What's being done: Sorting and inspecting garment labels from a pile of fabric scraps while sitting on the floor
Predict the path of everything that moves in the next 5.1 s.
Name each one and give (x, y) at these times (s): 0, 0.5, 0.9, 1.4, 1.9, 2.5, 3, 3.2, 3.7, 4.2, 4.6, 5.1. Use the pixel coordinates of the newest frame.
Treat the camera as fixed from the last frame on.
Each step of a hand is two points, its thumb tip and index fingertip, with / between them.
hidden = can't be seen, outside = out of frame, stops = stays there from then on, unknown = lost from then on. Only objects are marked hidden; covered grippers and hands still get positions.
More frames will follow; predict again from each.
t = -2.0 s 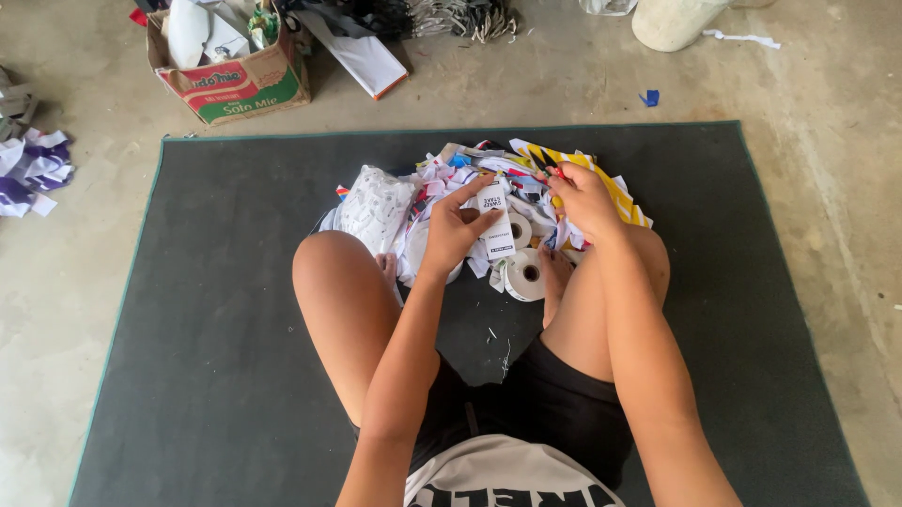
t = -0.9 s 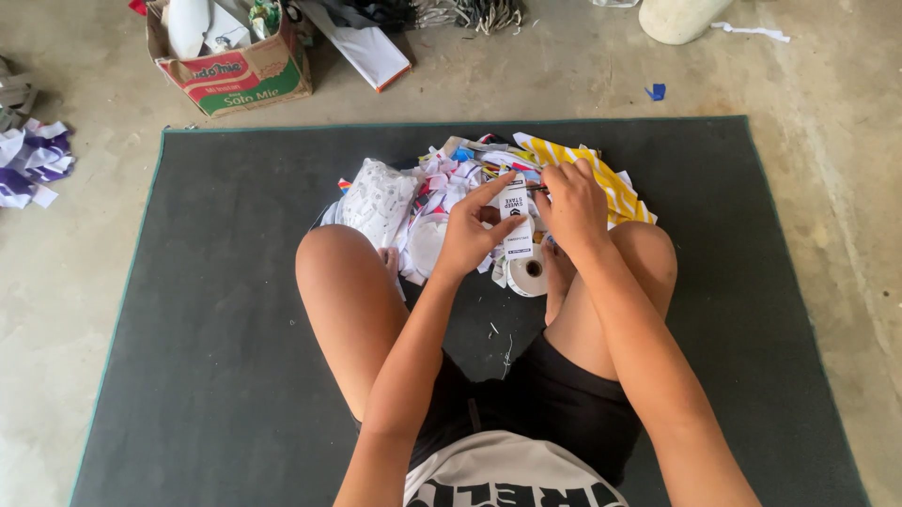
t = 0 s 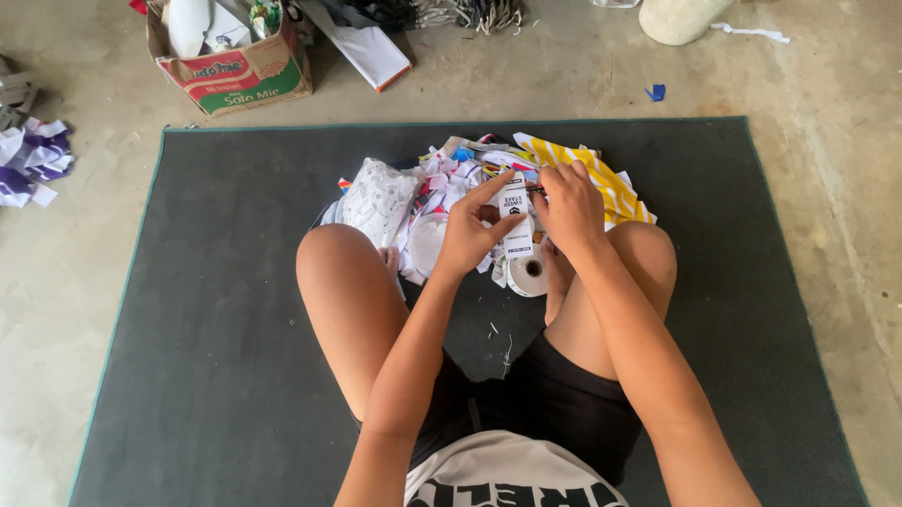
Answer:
white printed label strip: (516, 211) (516, 212) (516, 213) (517, 211) (516, 212) (509, 196) (538, 197) (543, 194) (550, 178) (556, 196) (554, 188) (552, 186)
small thread snips: (534, 187) (533, 185) (532, 185) (531, 186) (528, 187) (565, 179) (586, 171) (589, 170) (626, 160) (634, 160) (630, 163) (607, 169)
cut white garment label: hidden hidden hidden hidden hidden (513, 235) (522, 262) (522, 268) (478, 246) (473, 216) (445, 229) hidden
left hand: (520, 218)/(512, 171) (520, 218)/(511, 169) (519, 217)/(511, 169) (523, 219)/(512, 170) (522, 219)/(512, 170) (515, 215)/(499, 164) (531, 259)/(540, 214) (527, 266)/(540, 225) (486, 247)/(492, 195) (475, 220)/(479, 210) (453, 227)/(453, 223) (481, 190)/(472, 179)
right hand: (534, 193)/(546, 191) (535, 193)/(546, 191) (535, 193)/(545, 189) (535, 194)/(542, 189) (535, 193)/(540, 190) (530, 181)/(529, 155) (562, 151)/(536, 153) (564, 149)/(541, 149) (598, 138)/(585, 135) (603, 141)/(591, 139) (596, 142)/(584, 139) (570, 157)/(557, 151)

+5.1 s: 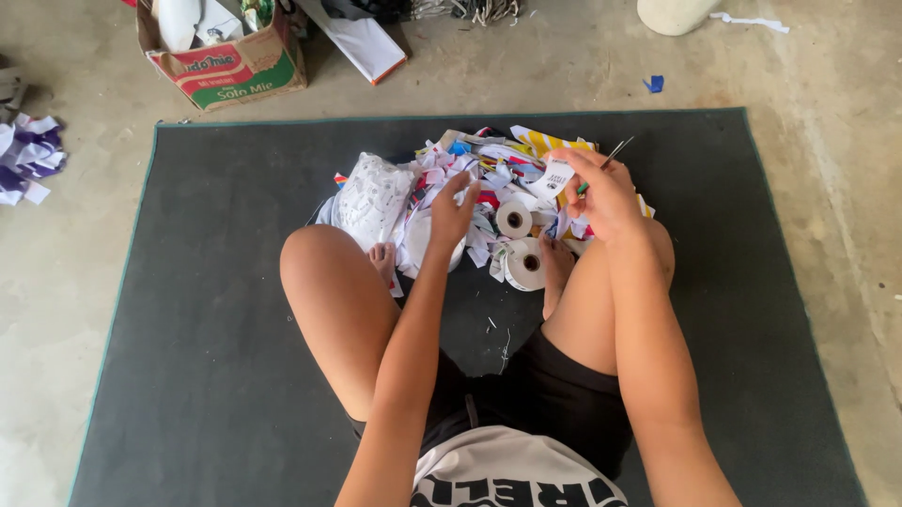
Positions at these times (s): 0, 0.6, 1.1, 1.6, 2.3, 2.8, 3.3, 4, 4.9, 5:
white printed label strip: (550, 180) (540, 212) (540, 221) (512, 221) (520, 221) (518, 218) stops
small thread snips: (606, 162) (601, 160) (604, 159) (569, 182) (543, 187) (533, 190) stops
left hand: (478, 184)/(469, 173) (534, 243)/(530, 175) (531, 257)/(547, 220) (515, 221)/(518, 185) (528, 230)/(519, 171) (524, 226)/(514, 168) stops
right hand: (568, 151)/(555, 144) (564, 151)/(548, 144) (565, 149)/(553, 145) (548, 181)/(555, 178) (540, 178)/(542, 170) (536, 186)/(534, 187) stops

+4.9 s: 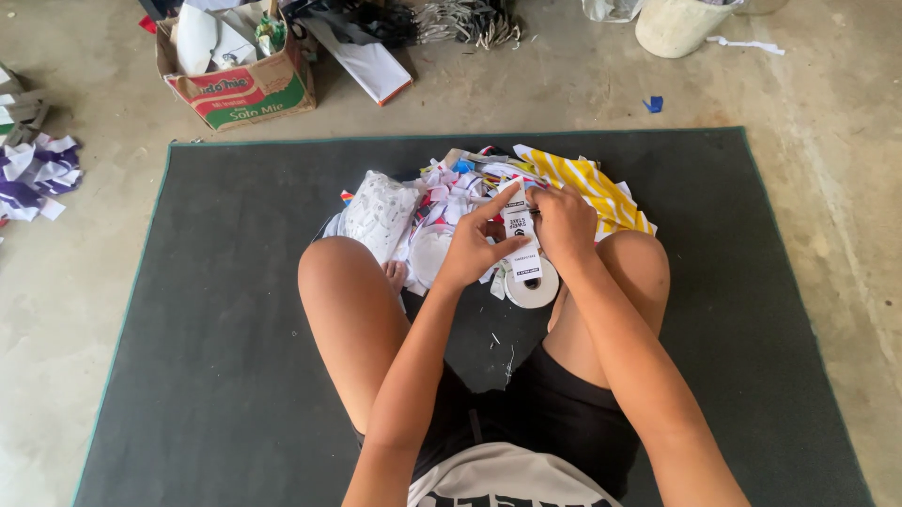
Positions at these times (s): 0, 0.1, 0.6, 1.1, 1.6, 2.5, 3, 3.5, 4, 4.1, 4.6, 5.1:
white printed label strip: (520, 230) (520, 230) (520, 229) (519, 230) (520, 230) (511, 223) (556, 224) (578, 207) (574, 209) (572, 211) (536, 229) (555, 290)
small thread snips: (534, 210) (534, 210) (534, 208) (532, 207) (532, 207) (548, 190) (601, 176) (638, 176) (634, 179) (630, 181) (559, 227) (540, 246)
cut white garment label: hidden hidden hidden hidden hidden hidden (524, 305) (466, 283) (448, 248) hidden hidden hidden
left hand: (525, 242)/(514, 185) (526, 243)/(514, 184) (524, 242)/(514, 183) (525, 242)/(514, 182) (526, 243)/(517, 183) (517, 241)/(504, 178) (531, 297)/(553, 247) (471, 272)/(472, 225) (455, 251)/(458, 245) (451, 263)/(454, 245) (526, 245)/(524, 207) (533, 251)/(544, 238)
right hand: (540, 208)/(534, 208) (540, 207)/(533, 207) (538, 207)/(533, 204) (537, 202)/(532, 202) (534, 201)/(534, 206) (535, 191)/(543, 177) (560, 172)/(550, 159) (600, 163)/(592, 152) (591, 170)/(585, 158) (587, 173)/(579, 162) (533, 234)/(520, 204) (531, 283)/(508, 223)

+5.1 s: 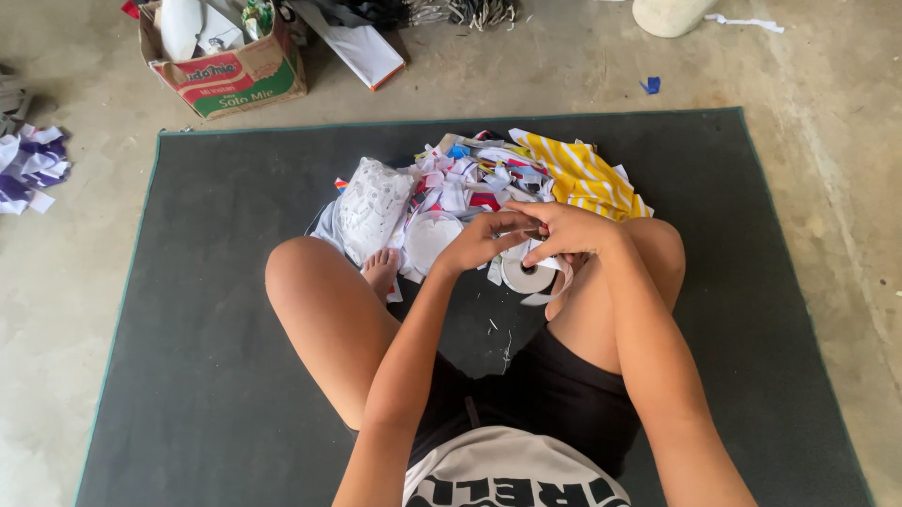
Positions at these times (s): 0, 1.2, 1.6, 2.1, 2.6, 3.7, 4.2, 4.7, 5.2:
white printed label strip: (552, 276) (490, 190) (520, 197) (513, 205) (506, 196) (504, 182) (506, 235) (528, 229) (476, 218)
small thread snips: (537, 232) hidden (546, 194) (539, 205) (549, 187) (594, 175) (552, 211) (546, 215) (564, 198)
left hand: (530, 236)/(542, 224) (471, 186)/(463, 194) (482, 190)/(463, 182) (495, 219)/(495, 174) (490, 223)/(491, 181) (442, 202)/(443, 201) (523, 248)/(529, 243) (536, 247)/(531, 235) (475, 218)/(474, 216)
right hand: (528, 270)/(505, 209) (507, 225)/(508, 177) (528, 189)/(523, 165) (526, 206)/(509, 180) (542, 192)/(536, 171) (571, 171)/(569, 157) (527, 220)/(518, 204) (517, 224)/(508, 202) (526, 198)/(525, 191)

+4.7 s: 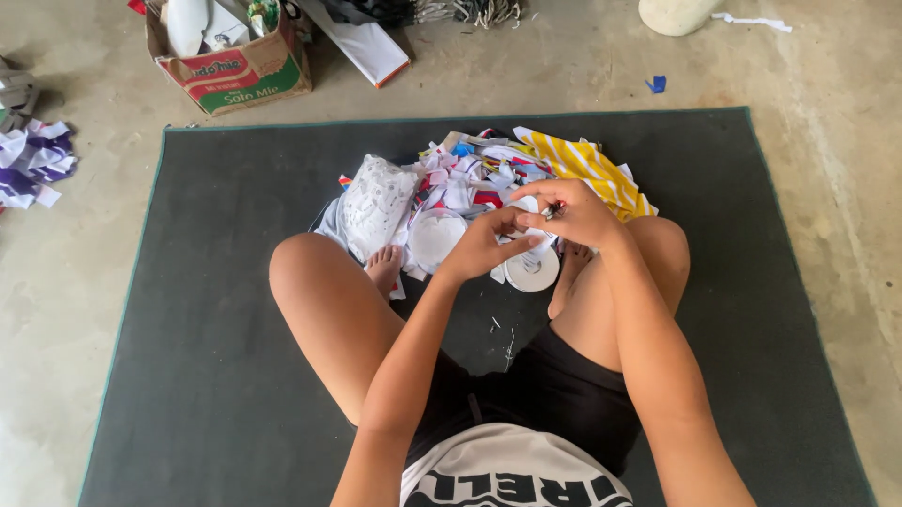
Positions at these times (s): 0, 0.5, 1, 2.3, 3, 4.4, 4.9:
white printed label strip: (531, 225) (480, 214) (485, 204) (492, 211) (521, 152) (496, 179) (500, 182)
small thread snips: (550, 211) (568, 195) (530, 225) (561, 186) (579, 179) (574, 127) (560, 155)
left hand: (540, 244)/(534, 231) (478, 214)/(477, 213) (488, 218)/(484, 221) (528, 271)/(533, 263) (521, 95)/(516, 107) (509, 186)/(504, 150) (503, 162)/(505, 140)
right hand: (521, 220)/(512, 198) (530, 194)/(529, 187) (496, 253)/(489, 234) (522, 185)/(526, 137) (533, 175)/(524, 166) (567, 138)/(564, 132) (537, 164)/(538, 156)

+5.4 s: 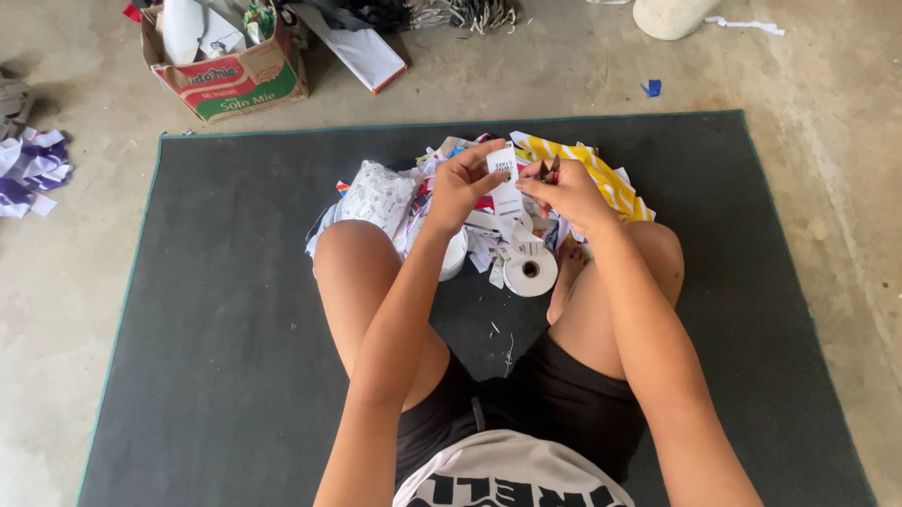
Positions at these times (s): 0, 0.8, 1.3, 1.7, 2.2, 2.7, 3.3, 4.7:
white printed label strip: (505, 183) (513, 198) stops
left hand: (502, 178)/(499, 145) (518, 197)/(515, 153) stops
right hand: (518, 186)/(519, 177) (539, 176)/(553, 178) (539, 184)/(546, 177) (538, 182)/(544, 179) (539, 184)/(543, 178) (532, 176)/(542, 177) (535, 180)/(542, 175) (539, 183)/(554, 177)

